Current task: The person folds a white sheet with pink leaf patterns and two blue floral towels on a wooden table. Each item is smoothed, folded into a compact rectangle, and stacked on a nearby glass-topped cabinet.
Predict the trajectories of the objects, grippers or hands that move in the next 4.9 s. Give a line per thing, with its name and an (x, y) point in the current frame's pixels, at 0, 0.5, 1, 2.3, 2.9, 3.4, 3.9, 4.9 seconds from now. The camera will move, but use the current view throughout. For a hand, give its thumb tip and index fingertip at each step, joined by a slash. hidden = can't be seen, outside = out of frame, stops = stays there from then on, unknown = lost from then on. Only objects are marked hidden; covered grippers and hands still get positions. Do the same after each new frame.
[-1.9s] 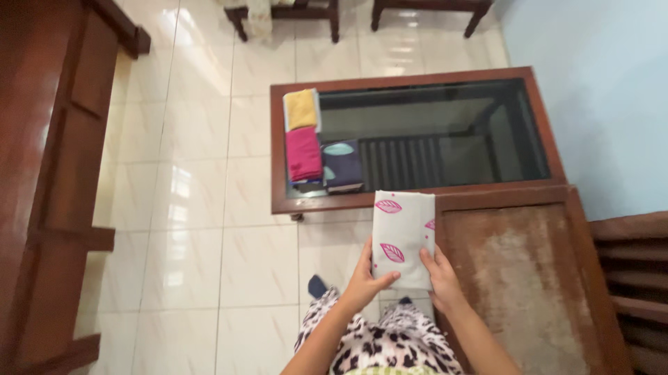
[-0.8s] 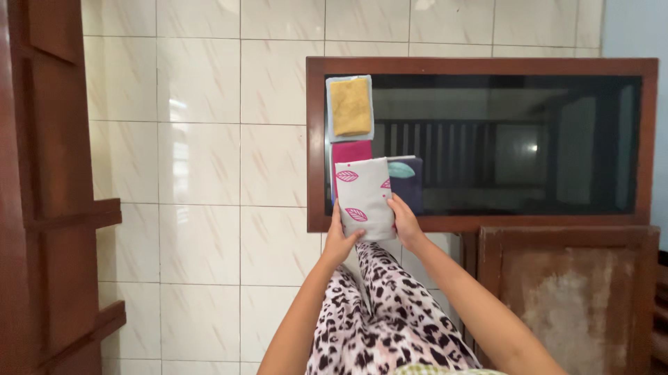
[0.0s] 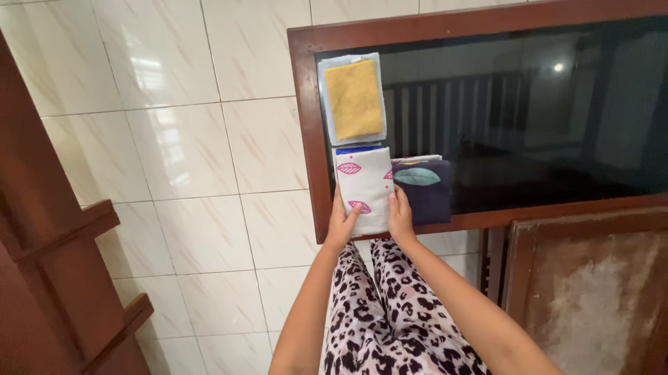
white folded sheet with pink leaves: (365, 192) (364, 190) (361, 191) (380, 217) hidden hidden hidden hidden
left hand: (359, 202)/(337, 178) (356, 205)/(337, 187) (349, 206)/(334, 188) (415, 273)/(424, 240) outside outside outside outside
right hand: (393, 193)/(391, 184) (388, 197)/(386, 187) (389, 201)/(389, 188) (484, 321)/(484, 297) outside outside outside outside

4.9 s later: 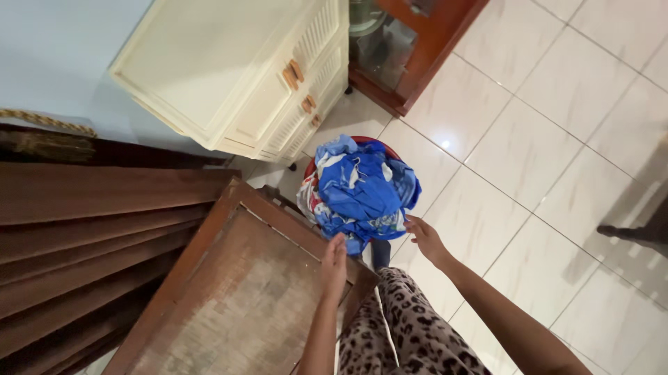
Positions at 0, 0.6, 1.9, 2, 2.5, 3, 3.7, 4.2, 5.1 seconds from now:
blue floral cloth: (371, 198) (365, 202) (365, 247) (368, 257) (309, 301) outside outside outside outside
left hand: (342, 247)/(341, 236) (347, 225)/(346, 219) (366, 262)/(361, 242) (362, 268)/(350, 246) (280, 329)/(268, 302) outside outside outside outside
right hand: (413, 223)/(406, 216) (386, 204)/(393, 192) (392, 275)/(379, 261) (406, 279)/(387, 257) (362, 282)/(369, 208) (327, 292)/(285, 263) outside outside outside

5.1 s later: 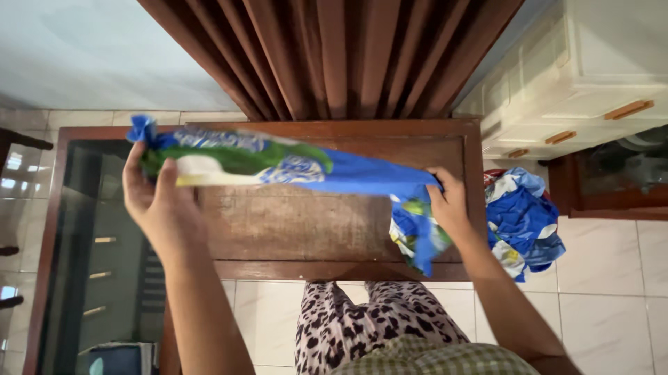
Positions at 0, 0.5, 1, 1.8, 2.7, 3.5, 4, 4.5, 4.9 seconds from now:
blue floral cloth: (318, 172) (261, 194) (284, 171) (296, 191) (301, 187) (358, 201) (364, 201) (362, 190) (350, 200)
left hand: (169, 163)/(138, 141) (83, 171)/(55, 150) (108, 131)/(99, 116) (154, 206)/(152, 198) (351, 185)/(354, 172) (401, 171)/(406, 161) (426, 173)/(426, 171) (414, 207)/(421, 191) (291, 239)/(275, 229)
right hand: (426, 184)/(422, 173) (400, 223)/(401, 211) (433, 172)/(436, 165) (355, 253)/(358, 241) (417, 211)/(423, 196) (419, 235)/(420, 233) (445, 263)/(447, 270) (462, 256)/(475, 246) (373, 265)/(371, 249)

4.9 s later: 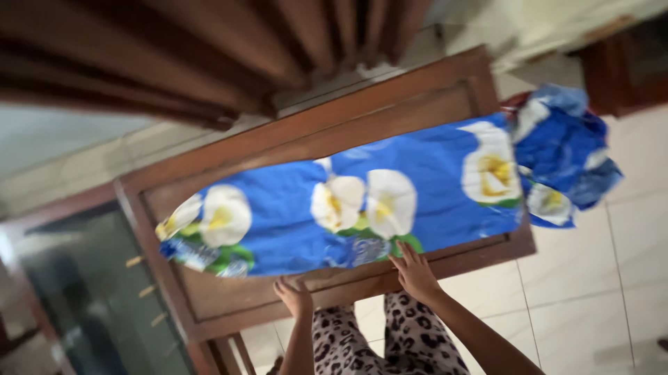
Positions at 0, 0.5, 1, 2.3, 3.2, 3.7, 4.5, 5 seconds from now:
blue floral cloth: (350, 203) (350, 203) (328, 213) (311, 228) (374, 202) (380, 195) (318, 213) (292, 221)
left hand: (298, 274)/(276, 270) (221, 285)/(218, 284) (222, 256)/(211, 253) (230, 289)/(217, 286) (316, 281)/(303, 256) (311, 270)/(305, 277) (255, 289)/(256, 293) (253, 290)/(239, 271)
right hand: (400, 273)/(392, 255) (318, 259)/(307, 245) (205, 233)/(202, 224) (214, 243)/(228, 217) (392, 188)/(393, 172) (329, 181)/(323, 171) (226, 178)/(225, 175) (238, 251)/(232, 231)

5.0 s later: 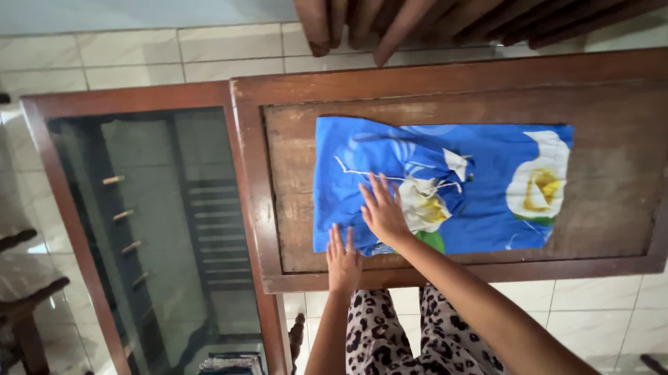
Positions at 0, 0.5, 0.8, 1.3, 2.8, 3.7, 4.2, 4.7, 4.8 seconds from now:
blue floral cloth: (438, 187) (438, 187) (429, 188) (418, 189) (386, 198) (375, 189) (376, 198) stops
left hand: (357, 251)/(346, 228) (384, 257)/(366, 233) (459, 261)/(471, 238) (523, 250)/(539, 240) (378, 259)/(367, 254) (324, 237)/(308, 233) (342, 250)/(327, 240) (374, 191)/(362, 171) (366, 190)/(351, 171)
right hand: (363, 207)/(362, 183) (479, 205)/(480, 188) (551, 198)/(561, 185) (536, 154)/(547, 138) (406, 144)/(400, 138) (392, 190)/(391, 167) (429, 229)/(446, 212) (391, 189)/(392, 165) (393, 186)/(392, 162)

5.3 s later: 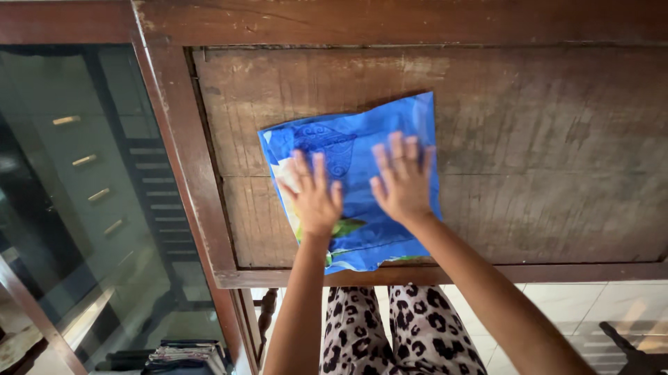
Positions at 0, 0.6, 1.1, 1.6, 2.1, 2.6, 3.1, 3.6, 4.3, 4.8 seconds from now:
blue floral cloth: (355, 183) (355, 183) (362, 187) (379, 183) (383, 226) (381, 225) (382, 224) (380, 224) (379, 226) (374, 225)
left hand: (336, 180)/(313, 154) (326, 181)/(306, 153) (303, 190)/(296, 179) (310, 181)/(314, 176) (317, 232)/(330, 224) (307, 247)/(337, 238) (362, 242)/(356, 216) (382, 228)/(366, 202) (337, 236)/(310, 219) (418, 223)/(405, 195)
right hand: (373, 178)/(380, 145) (403, 168)/(407, 144) (412, 175)/(425, 151) (440, 183)/(437, 162) (458, 224)/(437, 223) (462, 239)/(436, 242) (442, 262)/(440, 245) (385, 212)/(390, 186) (414, 213)/(427, 190) (413, 215)/(427, 193)

